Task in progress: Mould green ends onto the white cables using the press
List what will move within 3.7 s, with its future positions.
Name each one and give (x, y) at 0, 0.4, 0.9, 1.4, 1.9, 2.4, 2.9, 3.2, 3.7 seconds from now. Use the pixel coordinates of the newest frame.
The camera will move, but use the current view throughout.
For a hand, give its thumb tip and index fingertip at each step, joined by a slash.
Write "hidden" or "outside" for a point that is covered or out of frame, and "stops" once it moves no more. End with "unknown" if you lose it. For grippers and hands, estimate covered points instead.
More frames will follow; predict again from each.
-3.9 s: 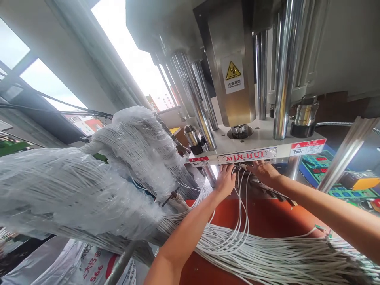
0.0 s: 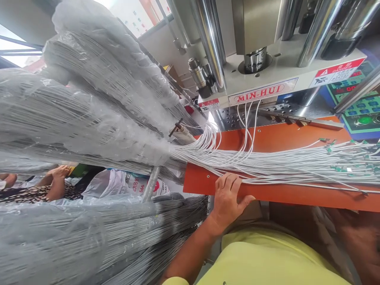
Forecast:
small bunch of white cables: hidden hidden (234, 180) (236, 163) (243, 171) (241, 175) (234, 189) (242, 226) (242, 216)
left hand: (254, 197)/(244, 180) (249, 189)/(246, 186) (239, 186)/(243, 183) (238, 172)/(248, 160) (235, 172)/(246, 166) (242, 182)/(240, 185) (233, 196)/(230, 199) (295, 216)/(280, 171) (299, 160)/(292, 166)

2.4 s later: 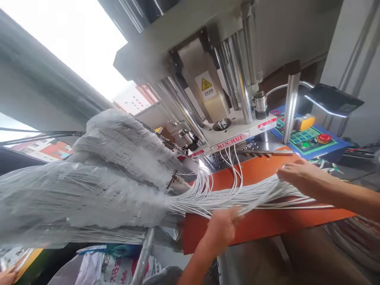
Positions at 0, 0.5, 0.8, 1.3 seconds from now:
small bunch of white cables: (239, 211) (236, 228) (251, 268) (249, 257)
left hand: (240, 218)/(241, 223) (237, 238)/(237, 244) (281, 234)/(263, 198) (271, 184)/(274, 191)

